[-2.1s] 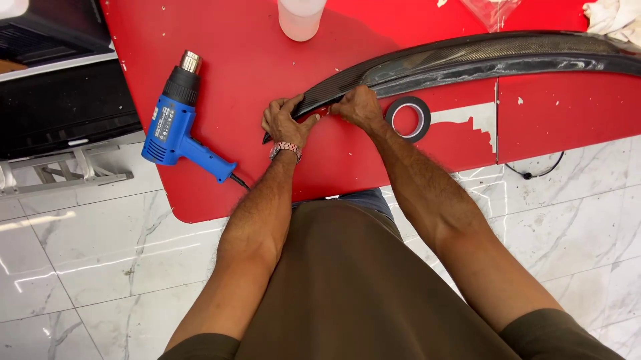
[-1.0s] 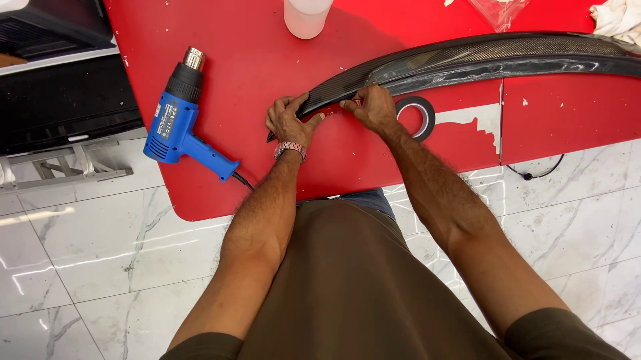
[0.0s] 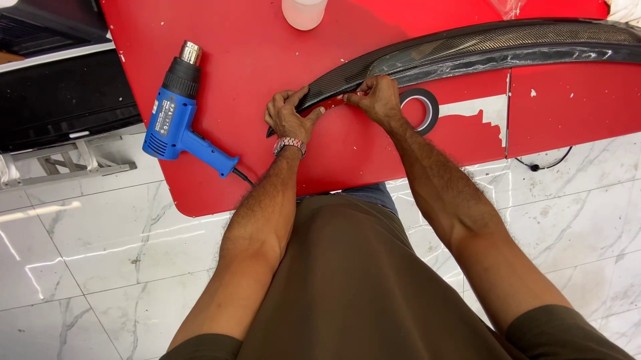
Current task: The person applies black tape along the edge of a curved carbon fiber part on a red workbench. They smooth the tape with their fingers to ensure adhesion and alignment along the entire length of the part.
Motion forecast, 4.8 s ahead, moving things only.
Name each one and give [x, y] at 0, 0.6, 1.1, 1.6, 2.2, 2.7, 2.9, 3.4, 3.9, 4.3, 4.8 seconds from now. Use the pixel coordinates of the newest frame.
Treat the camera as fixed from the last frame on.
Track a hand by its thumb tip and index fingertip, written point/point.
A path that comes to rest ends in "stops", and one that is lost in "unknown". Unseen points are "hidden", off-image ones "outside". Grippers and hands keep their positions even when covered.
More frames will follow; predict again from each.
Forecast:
curved carbon fiber spoiler: [486, 46] [485, 47] [491, 46] [503, 45] [503, 43] [498, 46] [501, 45] [496, 47] [495, 47] [493, 50] [489, 50]
black tape roll: [417, 111] [417, 111] [417, 111] [417, 111] [417, 111] [417, 111] [417, 111] [430, 116] [441, 119] stops
black tape strip with red backing: [324, 103] [324, 103] [328, 103] [339, 100] stops
left hand: [322, 109]/[307, 88] [321, 109]/[306, 88] [323, 110]/[307, 88] [340, 109]/[310, 87] [327, 111]/[305, 87] [320, 112]/[303, 85] stops
right hand: [349, 96]/[354, 94] [348, 97]/[355, 94] [351, 97]/[363, 94] [365, 94]/[364, 90] [366, 95]/[364, 89] [364, 100]/[362, 88] [373, 107]/[370, 83] [394, 124]/[398, 98] [390, 123]/[386, 99] [364, 99]/[375, 93] [365, 93]/[374, 91]

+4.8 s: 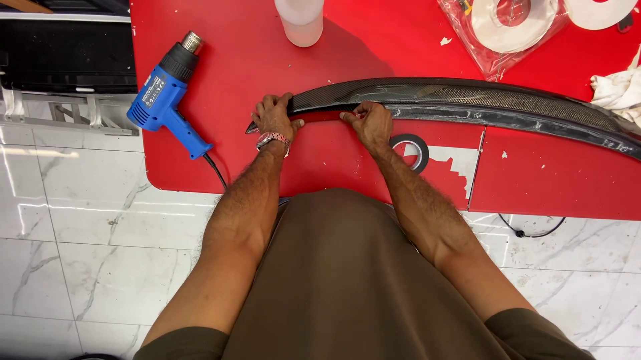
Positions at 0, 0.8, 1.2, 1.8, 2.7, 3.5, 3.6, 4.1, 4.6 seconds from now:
curved carbon fiber spoiler: [464, 102] [462, 102] [462, 102] [466, 103] [461, 104] [437, 110] stops
left hand: [301, 123]/[290, 95] [301, 123]/[290, 95] [300, 122]/[290, 95] [305, 124]/[290, 96] [330, 121]/[317, 88] [323, 129]/[307, 95] stops
right hand: [343, 114]/[353, 114] [344, 114]/[352, 114] [345, 114]/[351, 114] [345, 115]/[358, 115] [357, 126]/[360, 118] [342, 128]/[351, 131] [342, 125]/[355, 128] stops

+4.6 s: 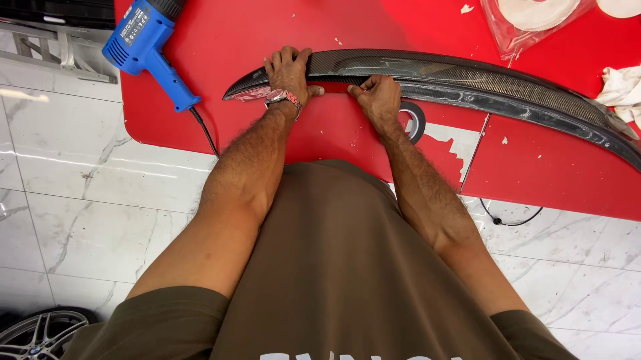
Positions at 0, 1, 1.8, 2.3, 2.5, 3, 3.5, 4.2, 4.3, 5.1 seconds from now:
curved carbon fiber spoiler: [449, 80] [449, 82] [460, 85] stops
left hand: [324, 93]/[310, 51] [340, 96]/[306, 57] [279, 92]/[299, 55] [280, 90]/[296, 56] [290, 92]/[295, 56] [286, 88]/[298, 58] [285, 89]/[296, 58] [283, 87]/[296, 57] [282, 87]/[295, 57] [287, 88]/[294, 56]
right hand: [350, 86]/[360, 93] [347, 88]/[359, 96] [362, 84]/[367, 85] [399, 68]/[399, 74] [395, 70]/[396, 75] [394, 72]/[394, 75] [383, 83]/[388, 73] [390, 107]/[386, 99] [389, 103]/[385, 96] [379, 88]/[391, 92]

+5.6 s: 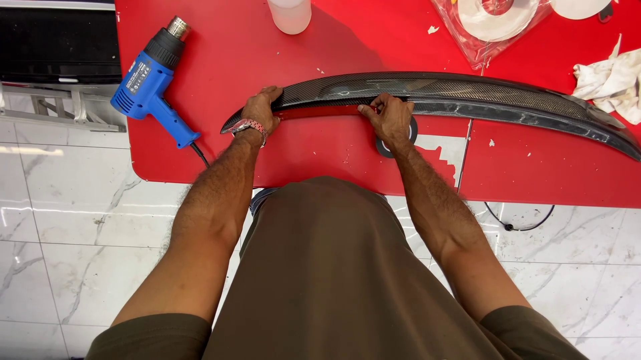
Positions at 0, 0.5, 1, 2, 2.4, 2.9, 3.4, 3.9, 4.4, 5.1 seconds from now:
black tape strip with red backing: [309, 110] [308, 110] [308, 110] [308, 109] [308, 109] [314, 110] [319, 111] stops
left hand: [277, 119]/[281, 90] [277, 119]/[281, 90] [278, 119]/[281, 90] [339, 115]/[339, 77] [335, 113]/[337, 75] [334, 114]/[337, 76] stops
right hand: [359, 107]/[371, 109] [359, 107]/[371, 109] [360, 107]/[371, 109] [356, 109]/[369, 110] [356, 110]/[373, 106] [392, 122]/[414, 118] [390, 116]/[382, 113] [378, 107]/[383, 115] [381, 107]/[389, 112] [381, 107]/[387, 110]

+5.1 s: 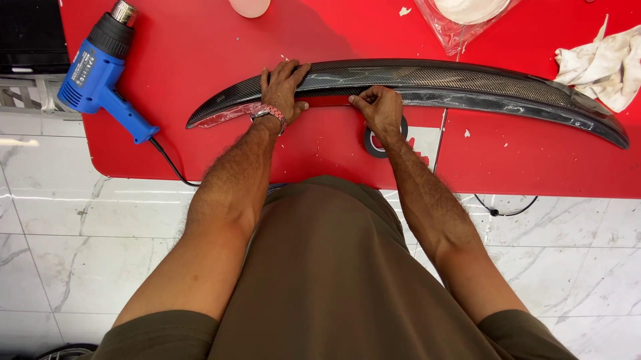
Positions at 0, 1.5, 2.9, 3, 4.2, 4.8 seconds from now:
left hand: [305, 107]/[309, 65] [318, 105]/[313, 63] stops
right hand: [350, 96]/[358, 100] [352, 123]/[357, 92] [368, 102]/[377, 104] [367, 101]/[373, 105] stops

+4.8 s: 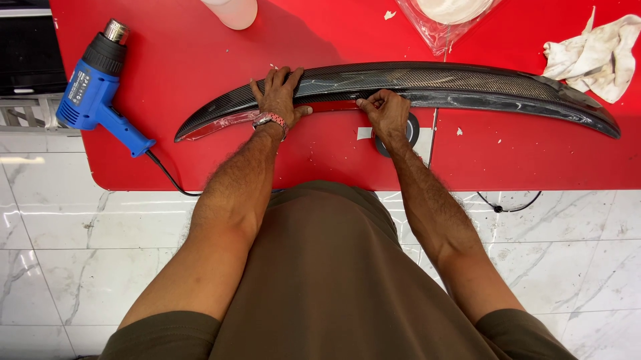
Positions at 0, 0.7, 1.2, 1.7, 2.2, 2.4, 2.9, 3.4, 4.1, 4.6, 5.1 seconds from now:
left hand: [310, 112]/[301, 69] [312, 113]/[303, 71] [352, 107]/[334, 62] [284, 113]/[263, 79] [222, 126]/[200, 106] [205, 135]/[188, 118] [233, 122]/[206, 102] [231, 123]/[213, 99] [345, 106]/[322, 64] [299, 108]/[279, 74] [238, 119]/[221, 96]
right hand: [358, 99]/[366, 106] [357, 99]/[369, 105] [358, 102]/[382, 98] [359, 101]/[385, 99] stops

